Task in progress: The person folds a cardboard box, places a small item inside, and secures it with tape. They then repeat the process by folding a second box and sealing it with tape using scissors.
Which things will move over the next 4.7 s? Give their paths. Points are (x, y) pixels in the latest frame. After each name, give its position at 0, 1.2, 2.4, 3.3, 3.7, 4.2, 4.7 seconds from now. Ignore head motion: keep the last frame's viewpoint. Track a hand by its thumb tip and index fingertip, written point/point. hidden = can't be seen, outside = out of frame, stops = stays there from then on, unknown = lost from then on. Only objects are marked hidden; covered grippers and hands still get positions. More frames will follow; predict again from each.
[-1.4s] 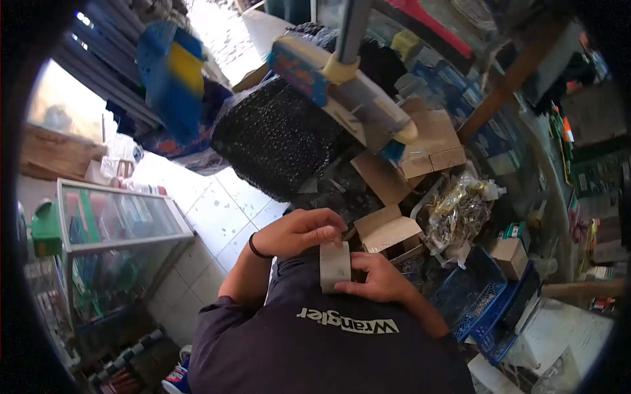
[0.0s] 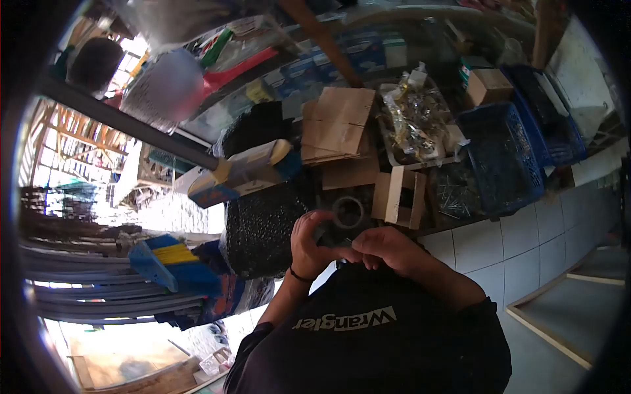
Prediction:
left hand: (357, 257)/(327, 216) (410, 214)/(396, 194) (419, 217)/(395, 200) (415, 222)/(395, 193) (415, 209)/(395, 186) (411, 202)/(399, 184) (407, 200)/(402, 198)
right hand: (356, 245)/(353, 254) (430, 172)/(428, 173) (429, 172)/(426, 172) (438, 183)/(436, 183) (437, 174)/(435, 176) (436, 171)/(434, 172) (431, 178)/(431, 181)

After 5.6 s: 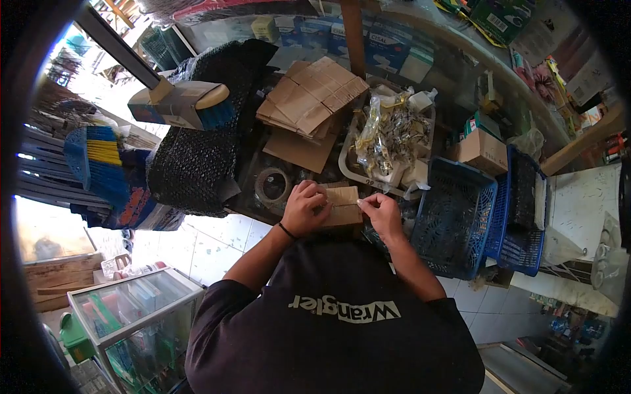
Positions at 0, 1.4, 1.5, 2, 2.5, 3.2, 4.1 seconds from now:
left hand: (329, 205)/(324, 204) (329, 212)/(324, 210) (328, 212)/(323, 210) (329, 215)/(324, 211) (328, 210)/(326, 207) (278, 230)/(276, 227) (252, 283)/(251, 282)
right hand: (359, 201)/(363, 204) (353, 194)/(362, 200) (353, 194)/(361, 200) (358, 208)/(361, 213) (359, 219)/(363, 216) (341, 253)/(350, 253) (344, 257)/(349, 258)

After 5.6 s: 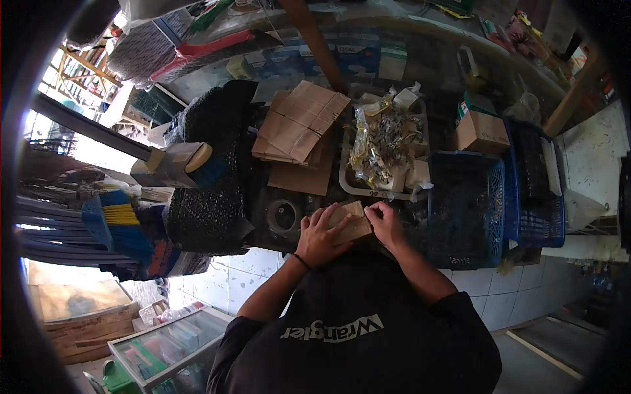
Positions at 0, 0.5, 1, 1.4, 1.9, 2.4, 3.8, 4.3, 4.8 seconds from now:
small cardboard box: (348, 224) (350, 229) (351, 231) (348, 231) (352, 232) (353, 234) (354, 237) stops
left hand: (347, 245)/(351, 216) (349, 250)/(355, 223) (348, 253)/(356, 227) (347, 254)/(352, 227) (345, 257)/(350, 232) (347, 259)/(350, 236) (337, 261)/(346, 236) stops
right hand: (366, 208)/(370, 210) (366, 217)/(372, 220) (369, 222)/(371, 226) (370, 221)/(371, 224) (373, 219)/(372, 221) (375, 224)/(374, 228) (372, 234)/(373, 236) (369, 240)/(375, 234) (362, 248)/(374, 238)

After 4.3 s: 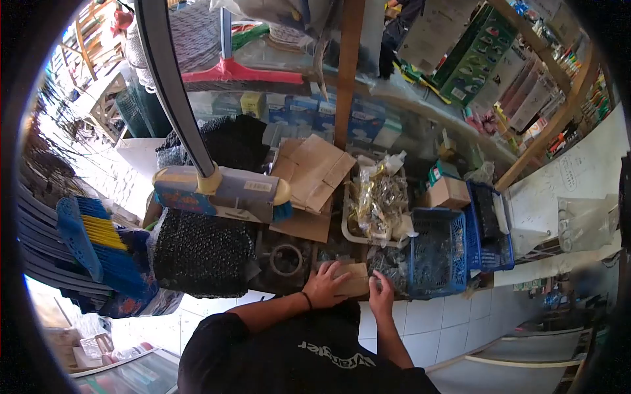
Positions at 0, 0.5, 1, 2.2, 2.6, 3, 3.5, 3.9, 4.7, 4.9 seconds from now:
small cardboard box: (349, 280) (349, 281) (348, 282) (347, 283) (343, 270) (345, 264) (350, 264) (353, 288) (373, 298) (372, 296)
left hand: (345, 297)/(351, 274) (344, 298)/(351, 275) (345, 298)/(350, 274) (344, 299)/(349, 274) (335, 285)/(337, 254) (315, 249)/(332, 251) (315, 251)/(335, 253) (319, 269)/(338, 274) (338, 286)/(357, 289) (340, 284)/(357, 286)
right hand: (371, 279)/(374, 274) (367, 285)/(374, 277) (365, 285)/(370, 279) (366, 285)/(369, 283) (395, 281)/(391, 288) (402, 265)/(393, 267) (401, 261)/(390, 261) (395, 266)/(382, 267) (402, 270)/(388, 273) (394, 270)/(380, 275)

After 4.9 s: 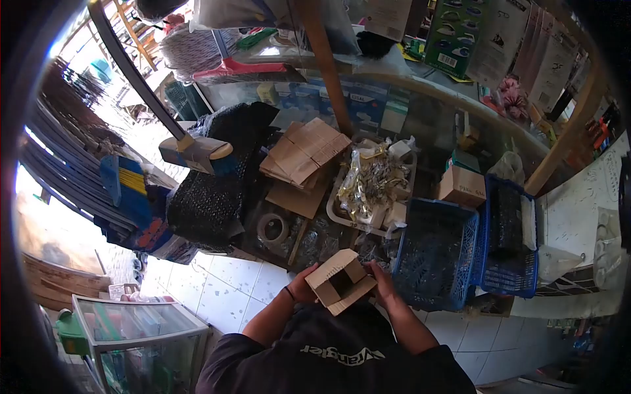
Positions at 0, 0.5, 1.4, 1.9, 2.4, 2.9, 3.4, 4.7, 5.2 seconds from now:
small cardboard box: (341, 282) (337, 278) (334, 254) stops
plastic-wrapped brass fitting: hidden hidden hidden hidden hidden hidden hidden (353, 163) (377, 164)
left hand: (314, 262)/(334, 270) (313, 250)/(327, 267) (302, 253)/(306, 255) (303, 271)/(308, 277) (287, 256)/(294, 267) (274, 238)/(276, 250) (292, 234)/(290, 234) (317, 258)/(325, 255) (309, 255)/(313, 248)
right hand: (374, 262)/(363, 264) (362, 282)/(362, 276) (363, 274)/(363, 273) (355, 297)/(361, 305) (343, 293)/(348, 302) (300, 270)/(303, 276) (342, 252)/(341, 256) (348, 174)/(360, 176) (371, 170)/(375, 173)

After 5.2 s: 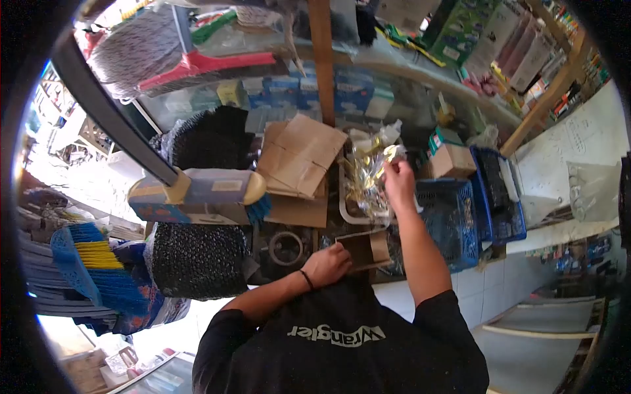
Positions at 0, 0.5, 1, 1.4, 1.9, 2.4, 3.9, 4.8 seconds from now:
plastic-wrapped brass fitting: (390, 158) (385, 241) (369, 245) (364, 247) (360, 248) (356, 250) hidden hidden
left hand: (349, 267)/(349, 259) (349, 273)/(352, 240) (350, 270)/(343, 227) (349, 270)/(342, 227) (347, 270)/(343, 229) (342, 260)/(343, 229) (351, 269)/(345, 255) (375, 270)/(365, 244)
right hand: (384, 164)/(386, 166) (392, 233)/(388, 230) (373, 241)/(371, 239) (373, 248)/(375, 240) (364, 249)/(367, 243) (375, 237)/(378, 231) (374, 256)/(381, 235) (387, 260)/(390, 239)

